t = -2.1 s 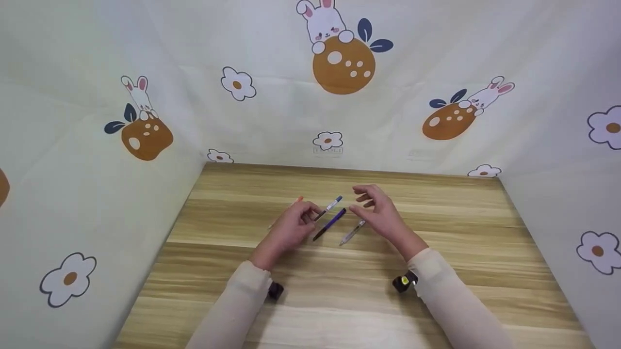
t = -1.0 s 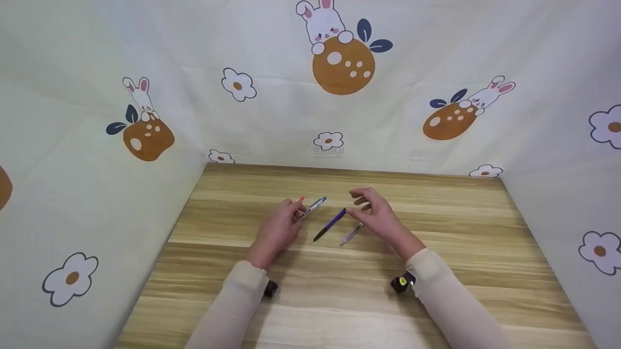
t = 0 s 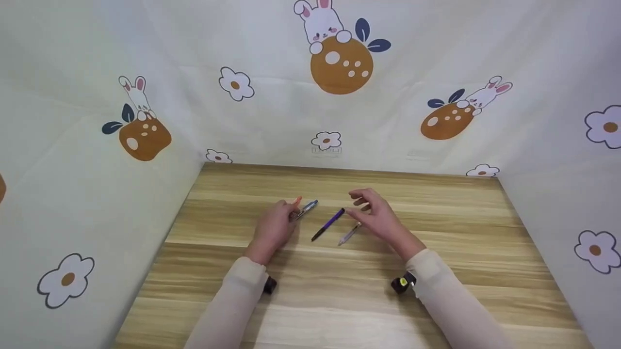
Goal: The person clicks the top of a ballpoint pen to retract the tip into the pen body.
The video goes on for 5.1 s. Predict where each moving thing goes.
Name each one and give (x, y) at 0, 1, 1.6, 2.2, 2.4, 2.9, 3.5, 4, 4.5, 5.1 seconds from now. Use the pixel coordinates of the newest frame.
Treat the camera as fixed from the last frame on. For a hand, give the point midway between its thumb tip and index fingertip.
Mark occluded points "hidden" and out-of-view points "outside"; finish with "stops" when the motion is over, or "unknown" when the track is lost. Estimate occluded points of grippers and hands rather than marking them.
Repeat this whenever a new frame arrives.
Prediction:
purple and black pen: (328, 224) (328, 224) (328, 224) (328, 224) (328, 224) (329, 224) (329, 223) (329, 223) (330, 223) (337, 214)
left hand: (293, 220) (293, 222) (296, 221) (314, 227) (319, 229) (323, 230) (323, 231) (324, 230) (323, 229) (331, 221)
right hand: (344, 205) (344, 206) (346, 207) (353, 210) (355, 212) (357, 213) (357, 214) (357, 215) (356, 215) (360, 205)

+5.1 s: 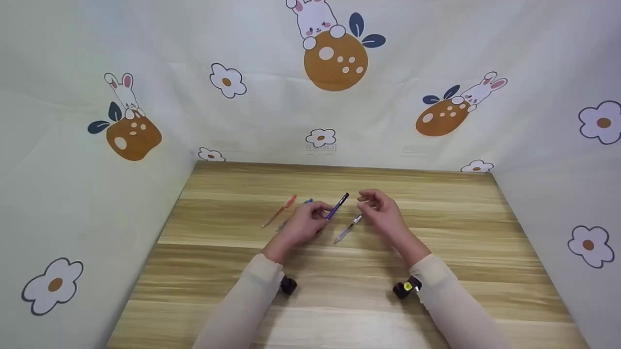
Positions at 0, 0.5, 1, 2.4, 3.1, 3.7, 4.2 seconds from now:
purple and black pen: (332, 212) (339, 211) (344, 212) stops
left hand: (327, 219) (334, 218) (341, 219) stops
right hand: (355, 202) (354, 196) (348, 194) (343, 194) stops

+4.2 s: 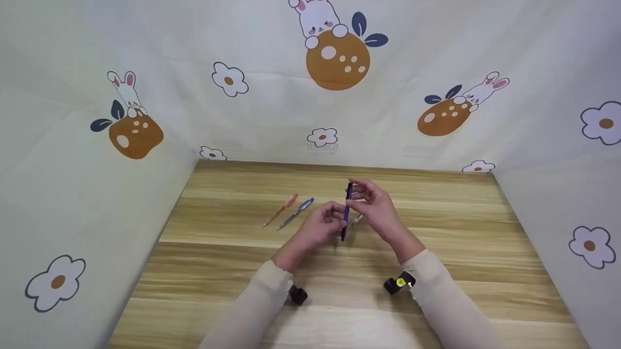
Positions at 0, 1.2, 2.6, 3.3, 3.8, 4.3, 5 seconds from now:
purple and black pen: (346, 211) (332, 213) (307, 215) (310, 218) (310, 218) (311, 219) hidden
left hand: (342, 222) (324, 223) (306, 222) (307, 224) (305, 225) (306, 222) (328, 223)
right hand: (344, 193) (351, 200) (353, 203) (353, 203) (353, 203) (355, 204) (369, 210)

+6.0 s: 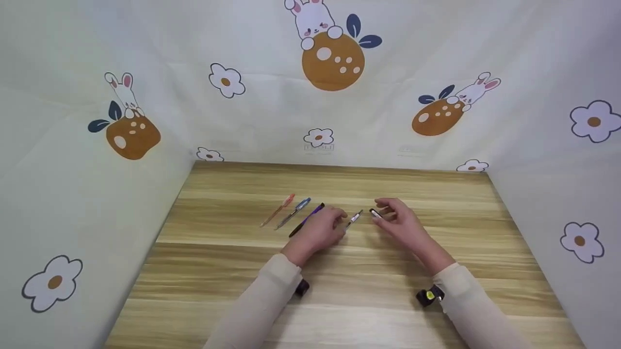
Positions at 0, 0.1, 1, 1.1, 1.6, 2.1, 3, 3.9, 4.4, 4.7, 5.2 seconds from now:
gray and white pen: (347, 225) (348, 225) (349, 224) (348, 224) (349, 223) (349, 223) (355, 212) stops
left hand: (340, 226) (341, 226) (342, 229) (342, 229) (341, 230) (340, 230) (349, 223) stops
right hand: (370, 214) (371, 214) (373, 215) (373, 215) (374, 215) (372, 216) (370, 205) (359, 191) (354, 192) stops

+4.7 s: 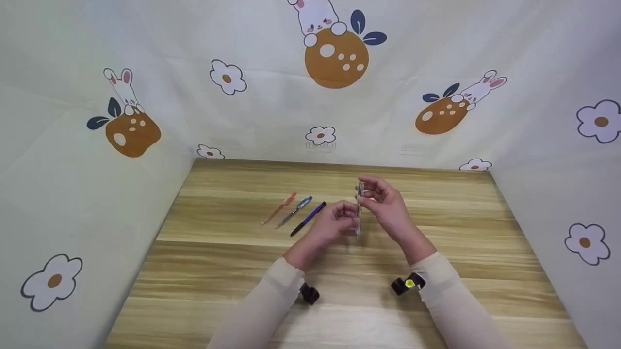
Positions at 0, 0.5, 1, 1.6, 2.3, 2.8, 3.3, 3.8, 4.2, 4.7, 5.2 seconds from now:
gray and white pen: (359, 207) (359, 208) (359, 208) (359, 207) (355, 208) (351, 210) (345, 214) (337, 218) (330, 220) (326, 220) (324, 221)
left hand: (356, 220) (355, 221) (355, 219) (356, 220) (349, 221) (343, 222) (337, 224) (328, 227) (321, 227) (317, 228) (315, 227)
right hand: (355, 192) (354, 192) (355, 191) (356, 191) (361, 192) (364, 198) (363, 202) stops

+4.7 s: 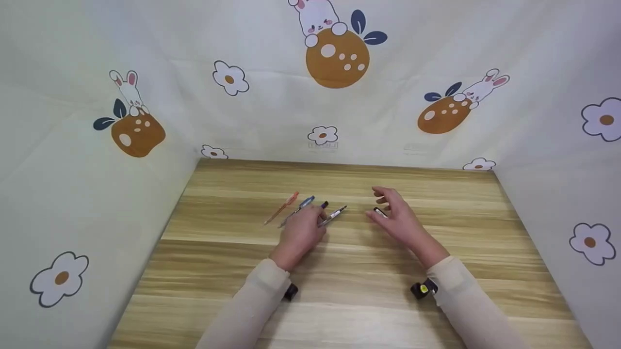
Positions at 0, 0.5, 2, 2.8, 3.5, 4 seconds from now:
left hand: (319, 227) (317, 227) (320, 222) (332, 220) stops
right hand: (365, 203) (365, 203) (371, 207) (387, 215) (393, 223) (392, 228)

